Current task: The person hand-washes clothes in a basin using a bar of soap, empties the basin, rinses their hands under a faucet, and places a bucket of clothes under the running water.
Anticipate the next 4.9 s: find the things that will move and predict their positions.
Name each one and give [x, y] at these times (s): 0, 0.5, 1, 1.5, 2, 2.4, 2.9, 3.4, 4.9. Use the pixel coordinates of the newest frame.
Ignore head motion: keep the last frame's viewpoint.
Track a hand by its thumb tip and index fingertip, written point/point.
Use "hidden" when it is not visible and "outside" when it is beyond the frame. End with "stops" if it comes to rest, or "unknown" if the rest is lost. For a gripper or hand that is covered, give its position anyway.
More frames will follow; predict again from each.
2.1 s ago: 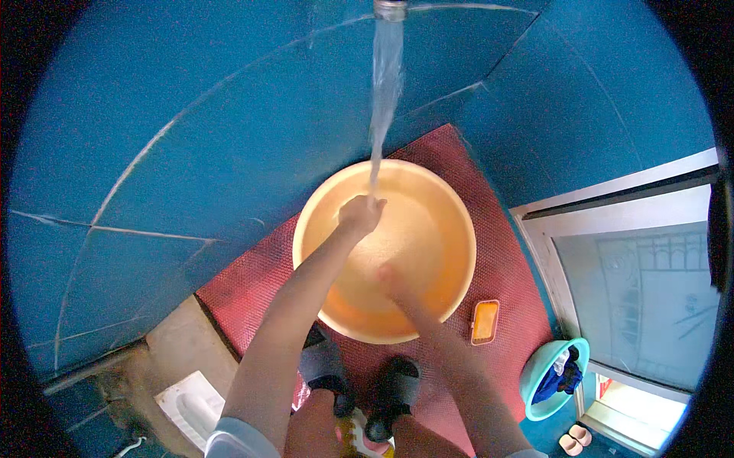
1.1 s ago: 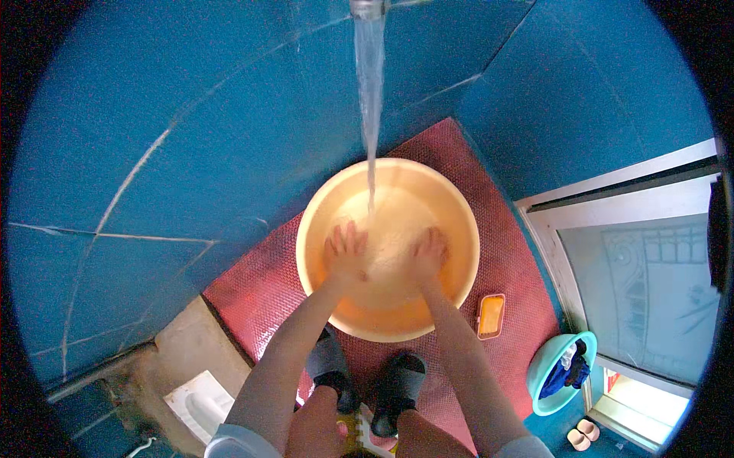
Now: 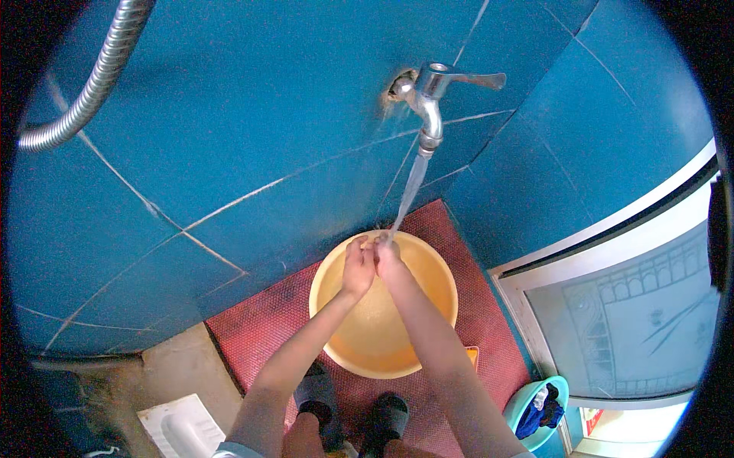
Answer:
left hand: [367, 247]/[370, 245] [382, 244]/[376, 239] [386, 248]/[379, 253] [379, 252]/[372, 258] [357, 260]/[359, 262] [360, 251]/[366, 258] [358, 251]/[364, 258] [387, 247]/[379, 253] [357, 258]/[360, 260]
right hand: [380, 230]/[371, 236] [374, 241]/[363, 241] [385, 252]/[375, 256] [384, 260]/[373, 263] [361, 256]/[356, 257] [368, 237]/[364, 236] [360, 236]/[361, 240] [375, 286]/[373, 286] [376, 250]/[372, 247]

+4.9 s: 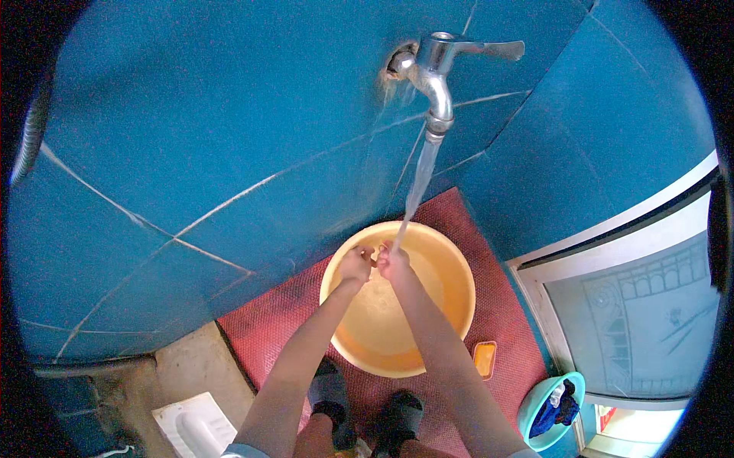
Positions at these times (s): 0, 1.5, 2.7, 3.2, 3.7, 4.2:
yellow plastic basin: [397, 299] [397, 299] [397, 299] [394, 299] [384, 300] [388, 314]
left hand: [367, 252]/[371, 254] [396, 242]/[390, 247] [350, 295]/[351, 272] [330, 318]/[322, 308] [316, 315]/[311, 302] [317, 325]/[320, 314]
right hand: [388, 243]/[384, 240] [408, 274]/[402, 273] [385, 335]/[376, 318] [450, 334]/[463, 326] [440, 340]/[446, 337] [454, 336]/[457, 328]

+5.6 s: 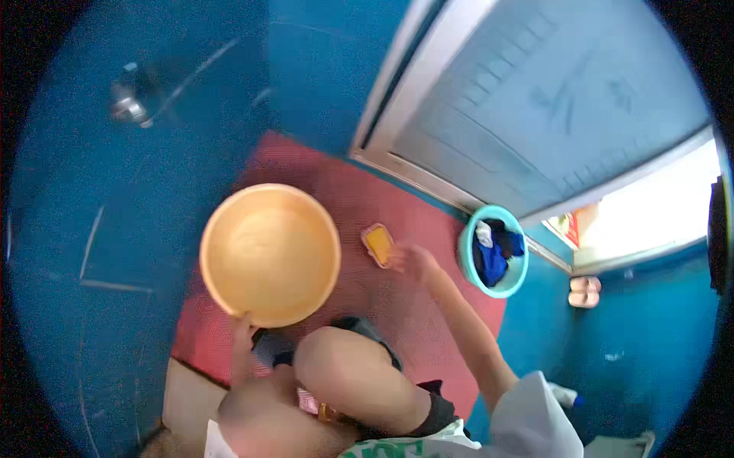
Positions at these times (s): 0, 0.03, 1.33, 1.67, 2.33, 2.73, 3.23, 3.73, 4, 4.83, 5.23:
yellow plastic basin: [271, 254] [277, 252] [313, 310] [297, 331] [303, 326] [302, 325] [299, 333] [305, 330] [310, 324] [299, 326] [296, 329]
turquoise basin of clothes: [493, 251] [493, 251] [331, 186] [265, 214] [283, 207] [290, 195] [286, 207] [275, 212] stops
chrome faucet lever handle: [128, 76] [128, 76] [128, 76] [128, 76] [128, 76] [128, 76] [128, 76] [128, 76] [135, 66] [143, 65] [141, 66]
left hand: [258, 310]/[250, 301] [254, 314]/[247, 305] [272, 361]/[264, 349] [263, 377]/[250, 367] [318, 283]/[299, 280] [262, 367]/[244, 357] [258, 374]/[247, 364] [265, 375]/[251, 367] [255, 362]/[240, 353] [261, 367]/[248, 355] [258, 371]/[246, 359]
right hand: [412, 240]/[399, 237] [438, 252]/[422, 254] [383, 220]/[383, 216] [305, 257]/[301, 263] [337, 212]/[340, 212] [346, 171]/[353, 149] [331, 226]/[348, 202] [254, 97]/[260, 85] [143, 65]/[146, 51] [158, 67]/[144, 69] [156, 68]/[142, 70]

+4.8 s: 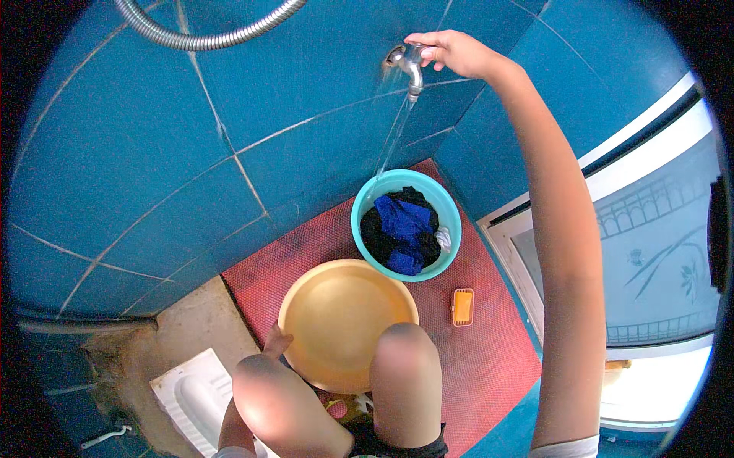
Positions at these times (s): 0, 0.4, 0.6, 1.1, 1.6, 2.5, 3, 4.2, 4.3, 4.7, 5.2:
yellow plastic basin: [347, 325] [345, 326] [346, 326] [348, 326] [348, 325] hidden hidden [427, 396] [437, 415] [452, 450] outside
right hand: [422, 55]/[404, 43] [421, 54]/[403, 42] [420, 53]/[400, 41] [422, 54]/[402, 42] [422, 67]/[404, 50] [441, 429]/[438, 428] [455, 405]/[456, 399] [446, 436]/[451, 432] [447, 449]/[450, 447] outside outside

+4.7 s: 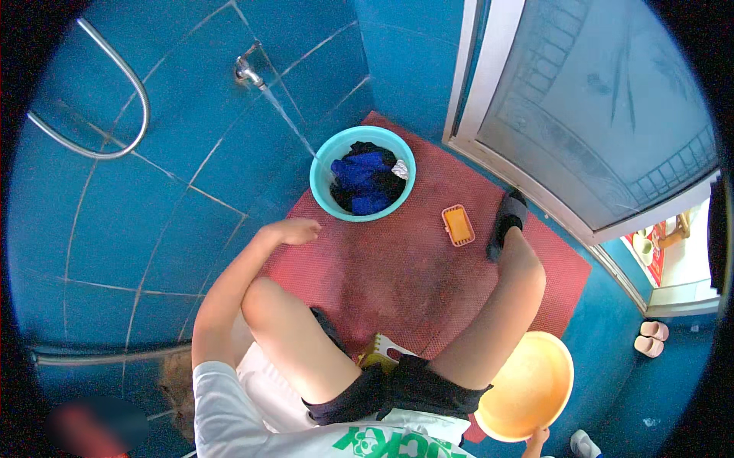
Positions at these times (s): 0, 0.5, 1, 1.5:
left hand: [316, 238]/[320, 229] [321, 253]/[323, 244] [320, 233]/[319, 234] [362, 216]/[353, 216]
right hand: [547, 415]/[546, 414] [561, 425]/[569, 423] [548, 407]/[563, 397] [545, 418]/[561, 414]

